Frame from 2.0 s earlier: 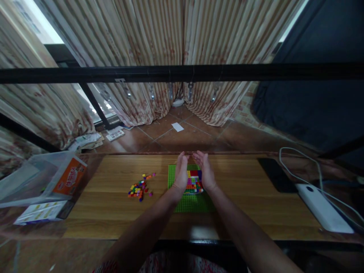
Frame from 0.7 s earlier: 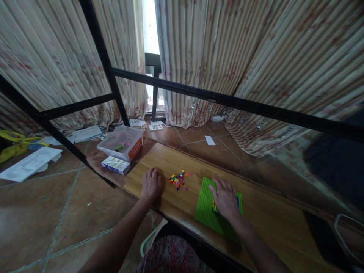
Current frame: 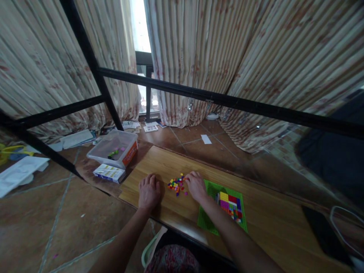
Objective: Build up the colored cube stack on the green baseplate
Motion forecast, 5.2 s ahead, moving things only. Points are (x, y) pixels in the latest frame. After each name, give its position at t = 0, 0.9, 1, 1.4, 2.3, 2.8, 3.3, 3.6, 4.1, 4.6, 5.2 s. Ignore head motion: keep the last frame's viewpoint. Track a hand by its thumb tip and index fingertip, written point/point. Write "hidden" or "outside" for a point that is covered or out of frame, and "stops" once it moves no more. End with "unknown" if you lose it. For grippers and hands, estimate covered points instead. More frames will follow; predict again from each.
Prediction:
small orange cube: (186, 179) (224, 192) stops
small red cube: hidden hidden hidden hidden hidden hidden hidden hidden hidden (181, 191) (227, 193)
right hand: (186, 179)/(184, 180) (226, 193)/(220, 192) (225, 191)/(220, 192) (223, 191)/(220, 193) (222, 190)/(218, 191) (222, 191)/(217, 191) (222, 193)/(218, 190) (224, 186)/(221, 184) (184, 188)/(182, 189) (183, 191)/(181, 192) (230, 194)/(225, 191)

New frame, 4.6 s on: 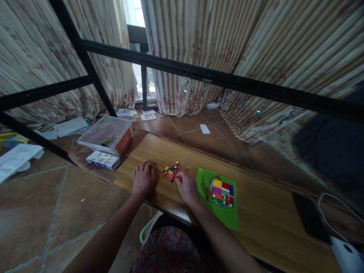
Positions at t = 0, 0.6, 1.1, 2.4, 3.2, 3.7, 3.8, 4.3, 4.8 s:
small red cube: (176, 178) (221, 180) (217, 179) stops
small pink cube: (181, 179) (181, 179) (181, 179) (181, 179) (181, 179) (179, 181) (180, 184) (223, 181) (218, 178)
right hand: (177, 179)/(176, 179) (223, 181)/(219, 179) (218, 180)/(215, 180) (219, 179)/(216, 181) (199, 183)/(196, 182) (180, 183)/(177, 185) (182, 186)/(179, 188) (226, 180)/(219, 180) (221, 180)/(215, 180)

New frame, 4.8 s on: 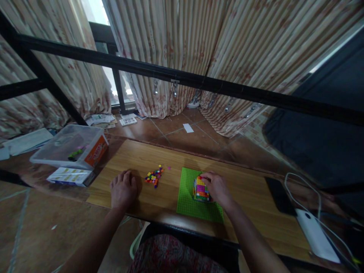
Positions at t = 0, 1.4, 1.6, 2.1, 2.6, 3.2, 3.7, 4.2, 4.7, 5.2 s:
small dark blue cube: (155, 187) (155, 187) (155, 187) (156, 188) (161, 193) (208, 182) (202, 178) (203, 178) (203, 178) hidden
right hand: (204, 178)/(198, 179) (202, 180)/(200, 181) (203, 179)/(202, 176) (155, 191)/(159, 190) (160, 194)/(160, 197) (210, 182)/(204, 180) (206, 179)/(201, 178) (206, 178)/(202, 173) stops

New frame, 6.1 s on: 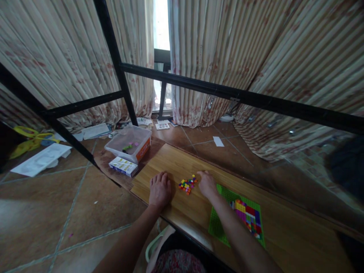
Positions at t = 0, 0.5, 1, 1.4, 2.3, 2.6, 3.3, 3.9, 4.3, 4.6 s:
pile of small colored cubes: (188, 184) (187, 188) (186, 193) (186, 196) (189, 197) hidden hidden hidden hidden hidden
small yellow cube: hidden hidden hidden hidden (190, 194) (206, 196) (252, 204) (248, 202) stops
left hand: (169, 182)/(168, 175) (180, 192)/(186, 182) (181, 194)/(188, 185) (182, 195)/(192, 182) (189, 204)/(192, 186) (192, 205)/(194, 187) (201, 200)/(202, 193) stops
right hand: (203, 182)/(195, 175) (195, 191)/(186, 186) (190, 190)/(186, 189) (189, 191)/(185, 191) (189, 195)/(188, 193) (192, 194)/(190, 195) (256, 207)/(250, 204) (248, 203)/(245, 202) stops

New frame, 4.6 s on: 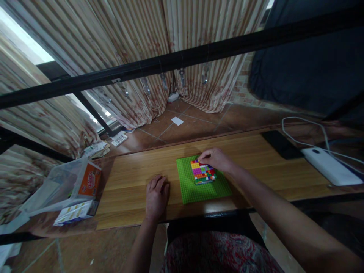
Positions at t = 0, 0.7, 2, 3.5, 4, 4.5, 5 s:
small yellow cube: hidden hidden (176, 184) (212, 184) (206, 159) stops
left hand: (167, 185)/(167, 179) (163, 195)/(156, 175) (162, 190)/(161, 178) (198, 203)/(206, 212) (177, 208)/(179, 211) stops
right hand: (200, 161)/(198, 162) (176, 184)/(170, 186) (174, 188)/(173, 190) (213, 188)/(209, 187) (206, 160)/(204, 161) stops

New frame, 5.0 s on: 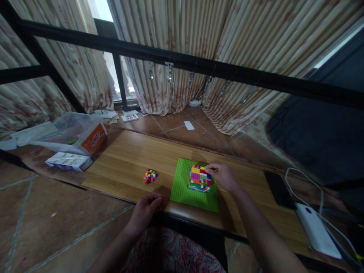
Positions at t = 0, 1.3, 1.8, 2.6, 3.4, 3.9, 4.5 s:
small purple cube: hidden (159, 177) (200, 172) (208, 168) (207, 168) hidden hidden
left hand: (164, 198)/(164, 200) (156, 180)/(160, 167) (154, 178)/(160, 169) (155, 177)/(160, 168) (155, 177)/(160, 169) (154, 179)/(158, 166) (151, 182)/(156, 163)
right hand: (206, 169)/(204, 171) (159, 178)/(158, 177) (202, 174)/(199, 170) (209, 169)/(205, 158) (207, 168)/(198, 158) (196, 172)/(191, 164) (159, 175)/(154, 174)

